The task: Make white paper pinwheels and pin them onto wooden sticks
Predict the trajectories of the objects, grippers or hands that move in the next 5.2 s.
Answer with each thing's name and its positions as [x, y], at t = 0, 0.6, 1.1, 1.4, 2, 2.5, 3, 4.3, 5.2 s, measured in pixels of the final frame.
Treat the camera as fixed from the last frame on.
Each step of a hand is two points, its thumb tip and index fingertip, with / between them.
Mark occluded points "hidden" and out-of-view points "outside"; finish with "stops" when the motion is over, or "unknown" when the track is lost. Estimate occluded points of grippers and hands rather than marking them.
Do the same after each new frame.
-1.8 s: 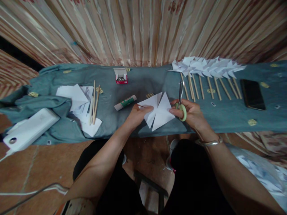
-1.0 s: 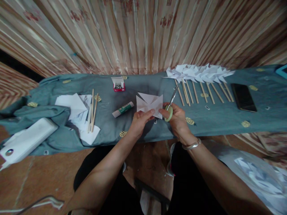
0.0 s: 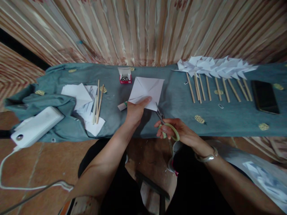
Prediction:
white paper square with diagonal cuts: [147, 93] [150, 95] [150, 95] [149, 94] [149, 94] [152, 96] [153, 97] [151, 95] [160, 104]
green-handled scissors: [162, 121] [163, 122] [162, 122] [162, 122] [162, 121] [163, 120] [163, 120] [164, 122] [189, 103]
left hand: [152, 97]/[147, 89] [154, 99]/[151, 91] [154, 99]/[150, 91] [154, 99]/[149, 90] [152, 99]/[150, 94] [154, 103]/[151, 95] [155, 104]/[153, 98] [154, 102]/[151, 97] [158, 108]/[156, 96]
right hand: [158, 129]/[155, 130] [159, 128]/[157, 131] [159, 128]/[157, 130] [159, 129]/[158, 131] [159, 129]/[158, 128] [159, 128]/[158, 129] [158, 127]/[158, 128] [158, 132]/[159, 129] [187, 111]/[194, 105]

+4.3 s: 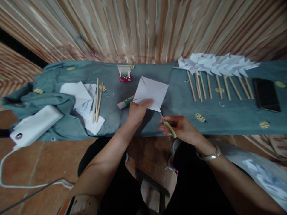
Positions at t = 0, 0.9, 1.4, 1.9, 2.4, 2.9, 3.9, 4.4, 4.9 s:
white paper square with diagonal cuts: [151, 94] [160, 103] [159, 104] stops
green-handled scissors: [164, 121] [189, 101] [183, 102] [180, 104] [180, 100] [180, 100] hidden hidden hidden
green and white glue stick: [128, 102] [128, 102] [128, 102] [132, 101] [131, 101] [148, 105] [180, 92] [173, 93] [170, 98]
white glue stick cap: [122, 105] [122, 105] [122, 105] [119, 107] [127, 108] [137, 110] [130, 100] stops
left hand: [154, 100]/[151, 95] [159, 106]/[156, 94] [149, 100]/[151, 93] [138, 95]/[141, 90] [129, 103]/[126, 94] [143, 109]/[145, 101] [147, 110]/[150, 103] [158, 119]/[159, 108] [158, 118]/[159, 109]
right hand: [158, 130]/[159, 127] [187, 109]/[195, 103] [185, 109]/[191, 104] [184, 109]/[187, 108] [177, 102]/[181, 98] [151, 107]/[152, 103] [168, 91]/[169, 92] [164, 93]/[166, 91] [161, 99]/[163, 94]

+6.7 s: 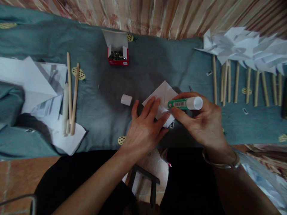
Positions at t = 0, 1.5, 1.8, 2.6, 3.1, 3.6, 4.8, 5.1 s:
green and white glue stick: [183, 104] [197, 92] [205, 93] [165, 108] [164, 112] [151, 115] [120, 101] [120, 101]
white glue stick cap: [126, 100] [126, 100] [126, 100] [135, 105] [139, 108] [132, 119] [105, 111] [105, 111]
left hand: [166, 128]/[168, 114] [166, 130]/[168, 114] [155, 128]/[165, 109] [134, 111]/[134, 102] [139, 116]/[141, 106] [135, 126]/[136, 114] [158, 126]/[164, 120] [160, 123]/[160, 121]
right hand: [172, 108]/[174, 101] [188, 92]/[188, 94] [222, 83]/[203, 92] [171, 117]/[171, 108] [172, 120]/[169, 111] [158, 127]/[153, 121] [182, 130]/[175, 116] [184, 129]/[177, 115]

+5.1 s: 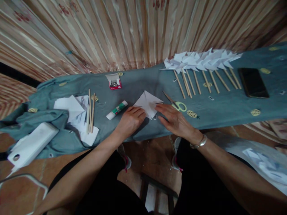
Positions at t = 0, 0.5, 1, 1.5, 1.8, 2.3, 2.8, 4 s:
white paper square with diagonal cuts: [148, 105] [153, 116] stops
left hand: [145, 117]/[146, 116] [152, 130]/[153, 128] [151, 127]/[154, 122] [150, 124]/[153, 120] [150, 124]/[153, 120] [151, 125]/[154, 124] stops
right hand: [159, 117]/[154, 109] [158, 129]/[157, 128] [156, 124]/[156, 125] [159, 124]/[155, 122] [160, 127]/[152, 123] [158, 127]/[154, 123] [158, 126]/[154, 123] [162, 123]/[153, 115]

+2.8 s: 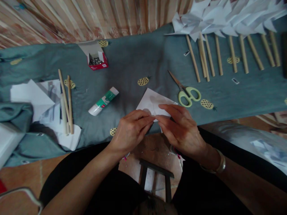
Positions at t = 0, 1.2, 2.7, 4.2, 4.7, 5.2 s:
white paper square with diagonal cuts: [154, 109] [152, 108] [147, 110] stops
left hand: [152, 122]/[157, 119] [152, 125]/[155, 120] [147, 128]/[150, 122] [148, 131]/[151, 128] [147, 131]/[152, 129] [148, 131]/[151, 130]
right hand: [162, 124]/[156, 119] [167, 119]/[155, 108] [163, 125]/[157, 119] [155, 122]/[151, 119] [155, 122]/[150, 120] [154, 126]/[146, 120]

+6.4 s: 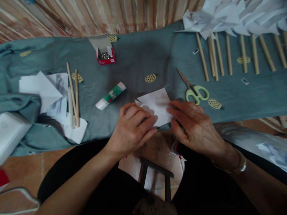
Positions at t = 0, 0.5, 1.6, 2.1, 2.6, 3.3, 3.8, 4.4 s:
white paper square with diagonal cuts: [155, 108] [157, 110] [160, 110] [160, 110] [160, 110] [159, 109] [159, 108] [164, 111]
left hand: [155, 129]/[158, 120] [153, 128]/[157, 125] [157, 133]/[163, 127] [157, 130]/[163, 125] [157, 130]/[164, 125] [157, 131]/[164, 126] [158, 131]/[159, 127] [153, 125]/[157, 121]
right hand: [173, 122]/[166, 113] [174, 124]/[166, 116] [167, 119]/[166, 122] [167, 117]/[165, 120] [166, 118]/[164, 120] [166, 119]/[160, 117] [161, 126]/[150, 118] [182, 116]/[170, 106]

